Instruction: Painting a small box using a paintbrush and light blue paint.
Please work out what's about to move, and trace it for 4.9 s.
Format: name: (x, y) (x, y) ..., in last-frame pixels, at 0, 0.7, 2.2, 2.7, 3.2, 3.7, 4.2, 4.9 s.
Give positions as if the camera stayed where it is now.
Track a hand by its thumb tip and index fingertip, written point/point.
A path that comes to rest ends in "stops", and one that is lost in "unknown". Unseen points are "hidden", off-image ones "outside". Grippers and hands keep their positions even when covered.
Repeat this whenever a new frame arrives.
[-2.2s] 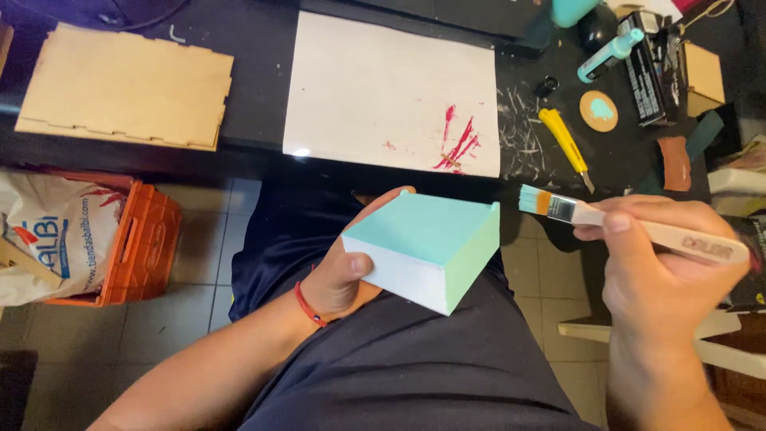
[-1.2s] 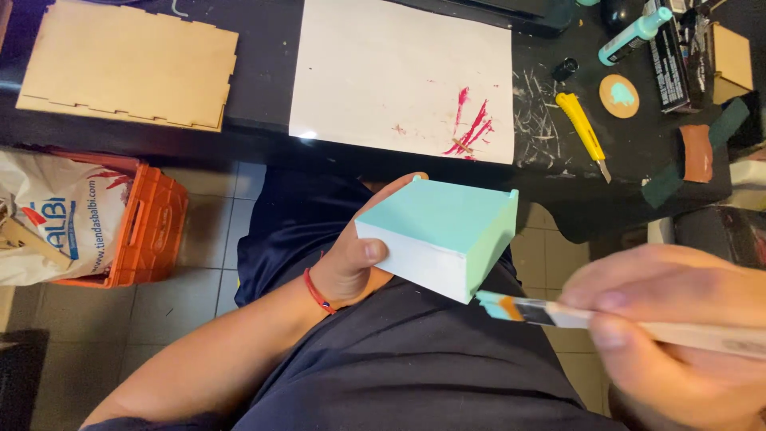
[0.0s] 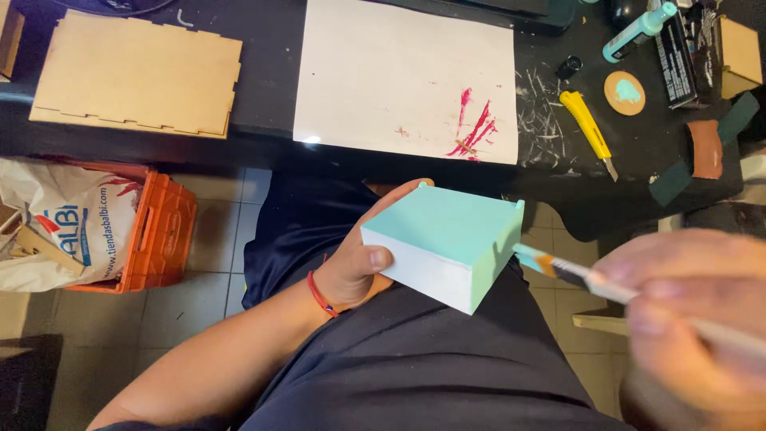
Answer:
flat paintbrush with wooden handle: (652, 309) (625, 347) (663, 294) (658, 295) (656, 329) (619, 254) (648, 319) (632, 306)
left hand: (386, 255)/(429, 184) (391, 261)/(432, 186) (399, 258)/(427, 179) (402, 261)/(422, 178) (402, 260)/(424, 177) (400, 263)/(424, 180) (405, 263)/(428, 180) (392, 256)/(430, 183)
right hand: (645, 309)/(665, 286) (590, 347)/(589, 325) (688, 300)/(701, 280) (660, 287)/(664, 273) (659, 326)/(664, 301) (609, 245)/(617, 237) (628, 309)/(643, 290) (576, 305)/(587, 286)

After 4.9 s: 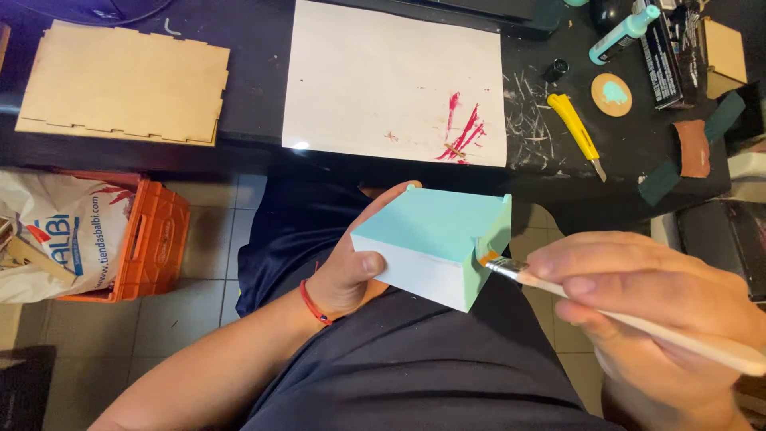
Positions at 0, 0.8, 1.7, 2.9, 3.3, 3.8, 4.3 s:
flat paintbrush with wooden handle: (613, 308) (604, 355) (666, 293) (603, 337) (590, 265) (609, 323) (610, 238)
left hand: (379, 261)/(418, 188) (388, 268)/(419, 189) (371, 252)/(428, 194) (387, 269)/(416, 184) (385, 272)/(415, 185) (388, 277)/(415, 185) (384, 283)/(416, 190)
right hand: (559, 308)/(569, 289) (562, 370)/(555, 329) (717, 324)/(701, 306) (571, 335)/(584, 316) (572, 255)/(584, 254) (579, 308)/(581, 300) (591, 220)/(587, 227)

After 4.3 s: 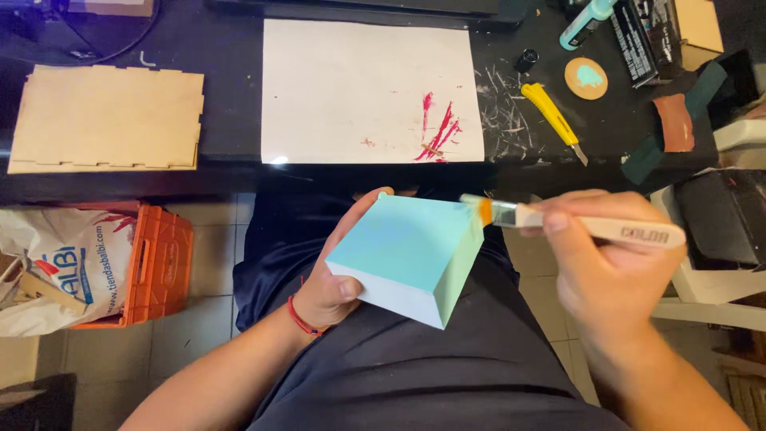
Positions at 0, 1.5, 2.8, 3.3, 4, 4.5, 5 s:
small light blue and white box: (407, 256) (392, 239) (385, 211) (406, 247) (410, 268) (399, 251) (396, 236)
flat paintbrush with wooden handle: (572, 223) (599, 244) (736, 165) (658, 50) (645, 40) (625, 49) (671, 47)
left hand: (354, 289)/(387, 194) (312, 232)/(412, 193) (348, 248)/(357, 171) (391, 287)/(373, 201) (386, 315)/(375, 219) (374, 297)/(365, 213) (370, 272)/(365, 208)
right hand: (552, 207)/(550, 214) (594, 260)/(600, 248) (740, 169)/(731, 165) (653, 48)/(661, 49) (646, 39)/(645, 40) (627, 48)/(624, 48) (676, 39)/(673, 43)

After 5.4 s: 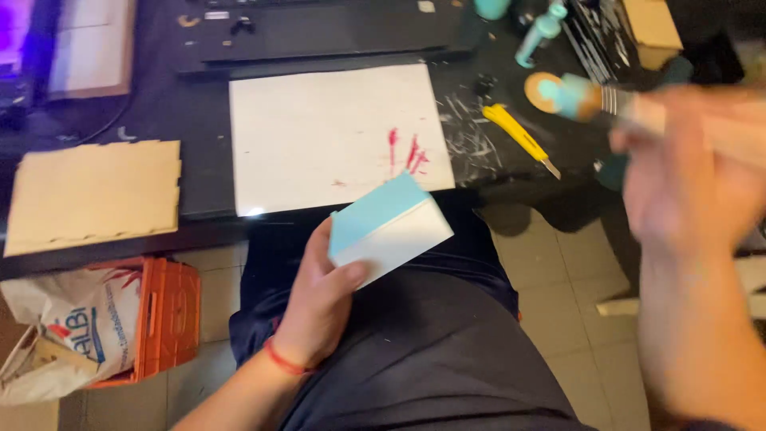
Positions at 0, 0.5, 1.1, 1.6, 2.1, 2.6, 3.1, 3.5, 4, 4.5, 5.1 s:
small light blue and white box: (389, 229) (389, 221) (382, 223) (356, 204) (357, 201) (358, 204) (362, 207) (363, 208) (360, 208) stops
flat paintbrush with wooden handle: (676, 122) (477, 278) (484, 320) (525, 306) (481, 308) (450, 272) (462, 259) (451, 246) (459, 232) (464, 226) (486, 223)
left hand: (365, 269)/(363, 214) (375, 266)/(359, 208) (365, 271)/(347, 202) (331, 216)/(316, 176) (327, 214)/(304, 203) (330, 223)/(300, 204) (343, 228)/(304, 209) stops
right hand: (673, 128)/(680, 129) (487, 295)/(469, 287) (486, 331)/(477, 324) (514, 311)/(516, 303) (463, 309)/(468, 305) (458, 293)/(440, 281) (467, 271)/(448, 260) (459, 259)/(439, 247) (454, 239)/(442, 225) (460, 238)/(446, 223) (471, 231)/(464, 219)

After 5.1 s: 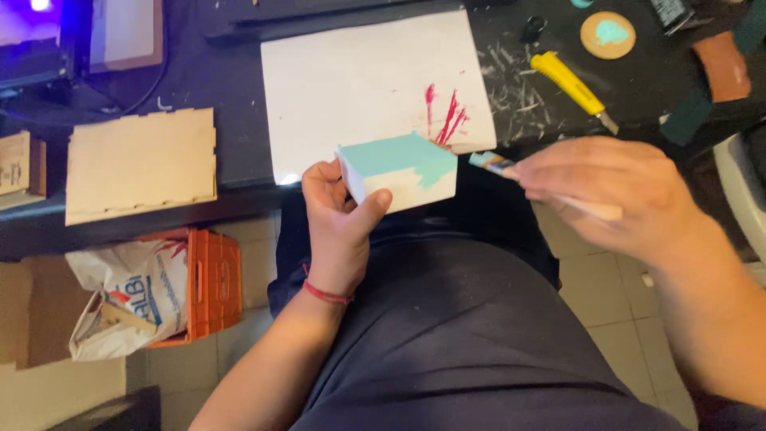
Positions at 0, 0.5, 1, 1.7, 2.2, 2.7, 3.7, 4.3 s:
flat paintbrush with wooden handle: (545, 187) (531, 198) (513, 233) (501, 187) (487, 228) (503, 206) (526, 227) (530, 230)
right hand: (525, 197)/(518, 183) (519, 208)/(509, 198) (492, 239)/(491, 225) (489, 180)/(490, 183) (478, 236)/(470, 226) (492, 216)/(485, 206) (507, 212)/(512, 214) (519, 210)/(521, 215)

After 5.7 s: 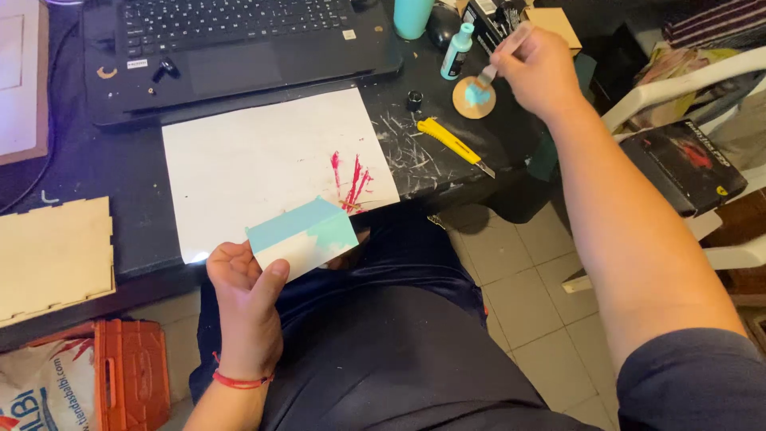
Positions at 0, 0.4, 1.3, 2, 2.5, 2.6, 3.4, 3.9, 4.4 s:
flat paintbrush with wooden handle: (500, 57) (536, 54) (386, 278) (399, 266) (396, 280) (387, 273) (373, 281) (358, 272) (385, 252)
left hand: (280, 267)/(242, 250) (279, 265)/(242, 248) (292, 262)/(248, 246) (293, 261)/(250, 246) (292, 259)/(250, 247) (292, 261)/(250, 247) (291, 260)/(249, 246) (293, 262)/(249, 246) (304, 265)/(253, 249)
right hand: (495, 59)/(496, 61) (535, 44)/(530, 48) (373, 287)/(367, 276) (380, 270)/(379, 263) (391, 292)/(379, 273) (368, 280)/(364, 269) (364, 295)/(355, 280) (343, 273)/(336, 266) (367, 241)/(371, 243)

